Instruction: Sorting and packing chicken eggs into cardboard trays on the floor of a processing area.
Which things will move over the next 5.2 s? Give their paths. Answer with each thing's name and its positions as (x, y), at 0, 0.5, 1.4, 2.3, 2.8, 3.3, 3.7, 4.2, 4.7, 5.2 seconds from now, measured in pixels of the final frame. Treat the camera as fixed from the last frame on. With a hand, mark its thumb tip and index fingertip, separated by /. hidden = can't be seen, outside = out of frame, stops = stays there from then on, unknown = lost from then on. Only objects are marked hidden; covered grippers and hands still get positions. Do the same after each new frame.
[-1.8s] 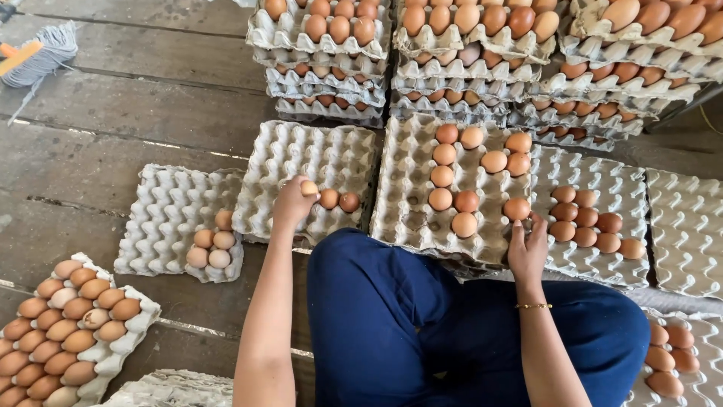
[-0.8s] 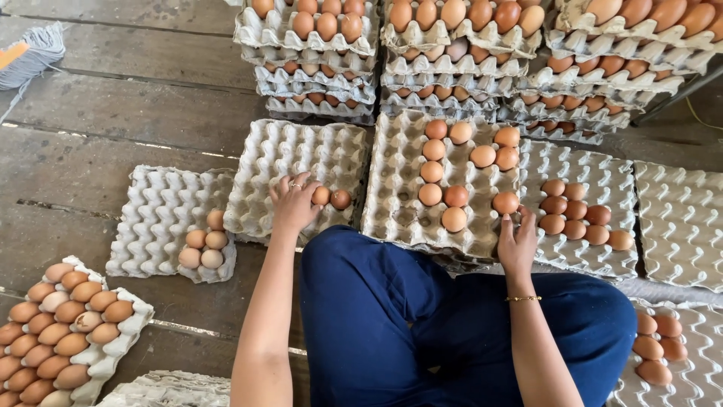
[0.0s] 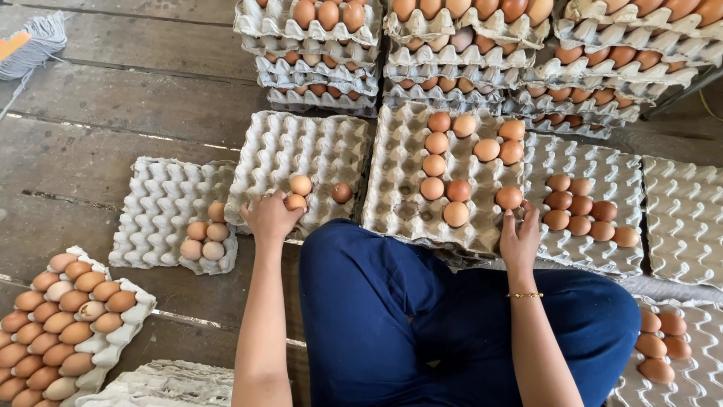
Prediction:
reddish-brown egg: (458, 191) (458, 191) (458, 191) (458, 190) (455, 189) (400, 169) (382, 183) (369, 171) (326, 196) (322, 196)
left hand: (303, 210)/(286, 202) (307, 208)/(288, 197) (332, 187)/(322, 161) (456, 199)/(459, 183) (460, 198)/(461, 177) (383, 157)/(396, 156) (365, 161)/(376, 169) (353, 162)/(353, 162) (332, 210)/(334, 189) (328, 206)/(324, 189)

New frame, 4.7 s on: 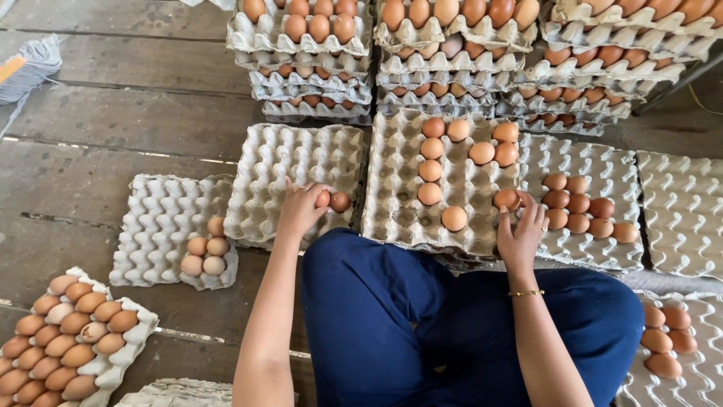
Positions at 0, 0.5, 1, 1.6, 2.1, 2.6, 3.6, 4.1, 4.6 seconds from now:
light brown egg: (430, 171) (430, 171) (430, 171) (430, 171) (430, 171) (430, 165) (359, 191) (355, 181) (302, 164)
left hand: (328, 213)/(329, 192) (324, 209)/(319, 192) (326, 207)/(323, 190) (453, 233)/(466, 210) (436, 180)/(426, 164) (443, 171)/(429, 160) (344, 172)/(340, 166) (341, 173)/(344, 162) (273, 154)/(290, 148)

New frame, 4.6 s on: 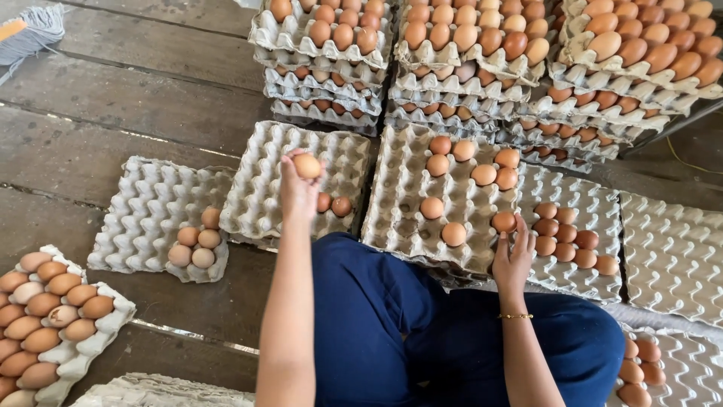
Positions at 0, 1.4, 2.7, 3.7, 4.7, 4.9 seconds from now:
light brown egg: (306, 166) hidden (326, 183) stops
light brown egg: (432, 207) (432, 207) (422, 200) (396, 202) stops
brown egg: (504, 222) (504, 222) (505, 223) (497, 216) (495, 215) (489, 215)
left hand: (278, 153)/(296, 149) (342, 190)/(330, 168) (430, 214)/(417, 190) (414, 204)/(391, 195) stops
right hand: (503, 233)/(515, 212) (501, 234)/(515, 214) (509, 223)/(517, 211) (506, 201)/(504, 203) (481, 208)/(493, 202) (470, 213)/(483, 203)

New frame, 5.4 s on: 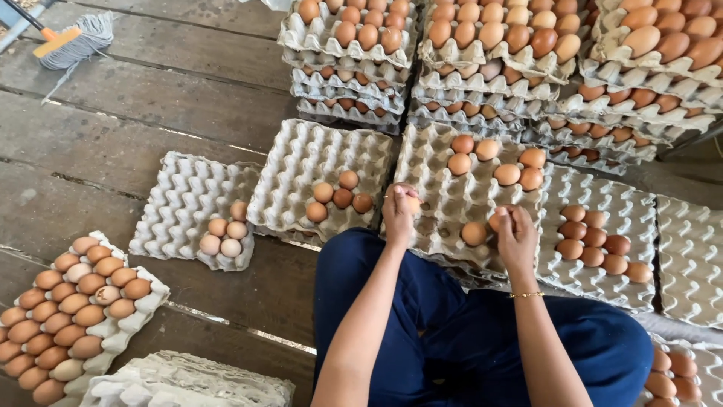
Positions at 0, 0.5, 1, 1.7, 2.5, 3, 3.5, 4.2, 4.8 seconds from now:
light brown egg: (411, 205) (338, 191) (320, 197) (337, 213) stops
brown egg: (498, 222) (501, 225) (499, 224) (496, 218) (499, 211) (403, 159) (330, 173) stops
left hand: (397, 183)/(415, 196) (330, 178)/(332, 181) (329, 195)/(323, 179) (342, 225)/(336, 206) (485, 226)/(491, 198) (411, 170)/(401, 149) (339, 183)/(329, 166) (345, 172)/(328, 155) (480, 153)/(491, 139)
right hand: (503, 209)/(497, 210) (513, 209)/(494, 217) (500, 216)/(495, 214) (496, 214)/(493, 210) (496, 214)/(508, 207) (509, 211)/(497, 210) (495, 211)/(490, 211) (493, 220)/(490, 216) (490, 223)/(490, 217)

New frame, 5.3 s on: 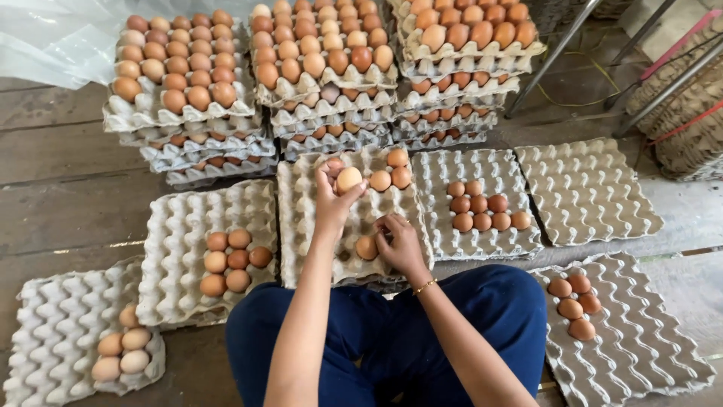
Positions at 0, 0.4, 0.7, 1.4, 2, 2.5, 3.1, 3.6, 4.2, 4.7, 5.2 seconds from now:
pale beige egg: (349, 180) (341, 235) (314, 244) (240, 217) stops
tan egg: (366, 246) (366, 246) (366, 246) (366, 246) (366, 246) (369, 247) (343, 254) (340, 250) (341, 255) (327, 263) (306, 247)
left hand: (364, 181)/(338, 165) (326, 209)/(336, 219) (273, 226)/(301, 238) (252, 222)/(241, 211) (248, 220)/(232, 215) (373, 260)/(368, 237) (331, 233)/(346, 235) (360, 254)/(341, 235) (357, 259)/(338, 234) (313, 237)/(334, 248) (318, 249)/(305, 226)
right hand: (379, 234)/(374, 228) (378, 234)/(374, 231) (379, 235)/(375, 231) (383, 233)/(380, 231) (380, 229)/(378, 233) (393, 219)/(378, 228) (386, 218)/(377, 229) (383, 219)/(377, 230) (378, 223)/(375, 233) stops

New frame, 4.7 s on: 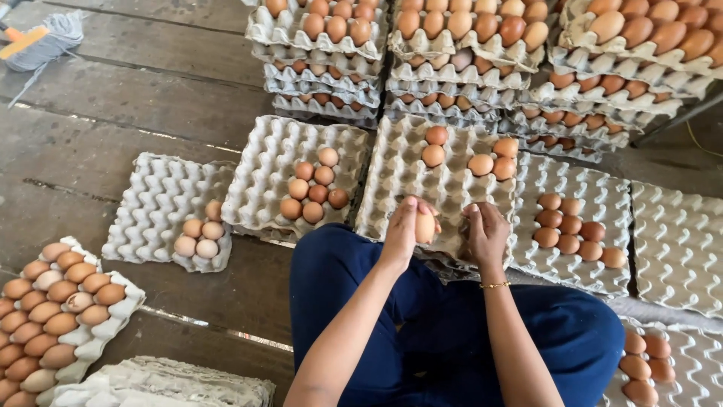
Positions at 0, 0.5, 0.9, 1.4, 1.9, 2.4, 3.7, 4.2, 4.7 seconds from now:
tan egg: (424, 226) (403, 205) (392, 209) (314, 164) (312, 151) (337, 143) (351, 140) stops
peach-brown egg: (504, 167) (504, 167) (504, 167) (504, 167) (504, 167) (504, 167) (525, 163) stops
left hand: (410, 197)/(426, 215) (407, 211)/(400, 185) (378, 190)/(389, 192) (312, 151)/(316, 145) (319, 147)/(305, 143) (336, 151)/(330, 141) (522, 163)/(533, 156) (532, 148)/(533, 159) (532, 149)/(533, 154)

